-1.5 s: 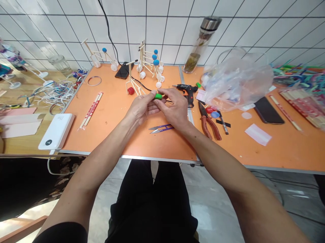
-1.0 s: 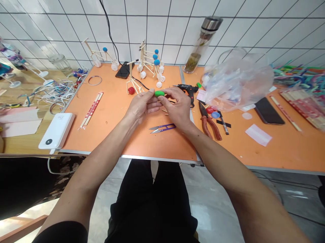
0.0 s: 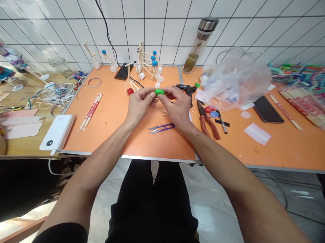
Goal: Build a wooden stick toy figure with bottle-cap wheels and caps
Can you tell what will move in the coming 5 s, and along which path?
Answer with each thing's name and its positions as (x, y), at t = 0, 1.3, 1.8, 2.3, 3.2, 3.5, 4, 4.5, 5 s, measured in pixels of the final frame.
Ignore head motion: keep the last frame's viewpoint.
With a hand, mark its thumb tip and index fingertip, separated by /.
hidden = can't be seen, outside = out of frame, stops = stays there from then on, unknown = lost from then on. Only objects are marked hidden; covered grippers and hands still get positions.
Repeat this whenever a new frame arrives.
green bottle cap: (159, 92) (157, 98) (156, 96) (156, 97) (157, 94) (159, 92) (156, 90) (156, 93) (157, 94)
left hand: (161, 89)/(156, 90) (161, 88)/(155, 94) (157, 88)/(155, 95) (156, 92)/(154, 96) (157, 82)/(150, 93) (134, 76)/(132, 85) (157, 89)/(151, 85) (164, 92)/(154, 94) (164, 90)/(153, 96)
right hand: (156, 93)/(157, 92) (155, 101)/(152, 97) (154, 98)/(152, 97) (154, 100)/(151, 97) (155, 95)/(155, 95) (156, 92)/(158, 92) (153, 92)/(155, 91) (153, 93)/(154, 93) (154, 95)/(154, 93)

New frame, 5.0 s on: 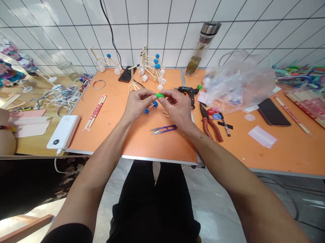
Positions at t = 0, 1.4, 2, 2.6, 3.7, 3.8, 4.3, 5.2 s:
left hand: (166, 92)/(155, 98) (165, 85)/(154, 102) (157, 83)/(155, 102) (164, 83)/(162, 101) (164, 87)/(162, 101) (164, 88)/(161, 101) (165, 86)/(163, 101) (164, 87)/(158, 101)

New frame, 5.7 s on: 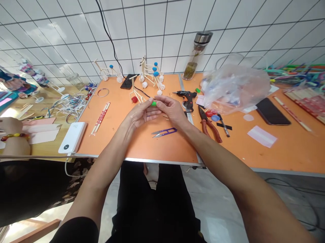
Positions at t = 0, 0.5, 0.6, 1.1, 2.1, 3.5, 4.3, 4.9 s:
left hand: (155, 93)/(157, 104) (157, 94)/(157, 105) (157, 94)/(156, 106) (157, 97)/(158, 107) (153, 94)/(154, 102) (159, 96)/(156, 106) (161, 99)/(156, 108) (130, 94)/(131, 95)
right hand: (154, 103)/(154, 98) (155, 103)/(151, 102) (153, 106)/(149, 102) (153, 107)/(150, 105) (154, 110)/(151, 96) (154, 109)/(149, 102) (157, 110)/(152, 106) (159, 105)/(157, 103)

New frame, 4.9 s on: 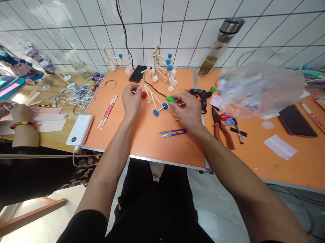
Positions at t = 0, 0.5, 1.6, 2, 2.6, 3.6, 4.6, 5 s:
green bottle cap: (171, 99) (172, 94) (156, 88) (155, 89) (154, 90) stops
left hand: (140, 89)/(140, 90) (148, 97)/(150, 97) (153, 94)/(155, 96) (154, 93)/(154, 96) (154, 93)/(154, 98) (153, 96)/(154, 97) stops
right hand: (170, 103)/(168, 100) (168, 96)/(169, 93) (151, 88)/(154, 86) (150, 90)/(152, 87) (148, 91)/(150, 90) (153, 93)/(151, 88) stops

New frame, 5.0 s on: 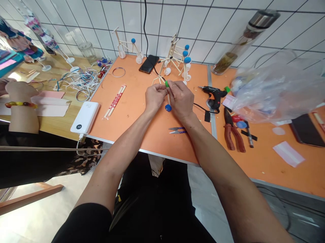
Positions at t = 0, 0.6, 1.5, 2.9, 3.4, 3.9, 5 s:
left hand: (168, 89)/(167, 90) (166, 91)/(167, 89) (166, 91)/(167, 90) (150, 84)/(149, 77) (154, 83)/(151, 78) (153, 85)/(153, 79) (149, 85)/(150, 82)
right hand: (167, 86)/(164, 82) (179, 85)/(174, 74) (170, 89)/(164, 83) (209, 83)/(200, 77) (196, 92)/(190, 87) (187, 100)/(184, 97) (187, 99)/(183, 97)

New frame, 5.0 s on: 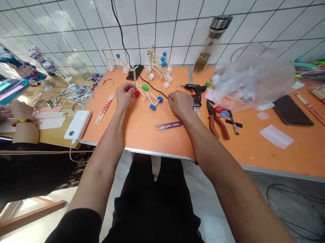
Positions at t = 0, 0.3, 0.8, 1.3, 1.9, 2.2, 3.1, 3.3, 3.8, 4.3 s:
green bottle cap: (145, 88) (138, 84) (132, 80) (127, 75) stops
wooden stick tricycle with red and blue wheels: (146, 92) (139, 89) (134, 84) (128, 80) stops
left hand: (135, 91)/(135, 88) (128, 88)/(127, 85) unknown
right hand: (171, 99)/(169, 98) (171, 98)/(169, 98) (170, 99)/(169, 98) (170, 99)/(170, 99) (170, 99)/(170, 99) (170, 99)/(170, 99) (169, 96)/(171, 101) (170, 99)/(170, 103) (168, 99)/(165, 103) (165, 98)/(161, 101)

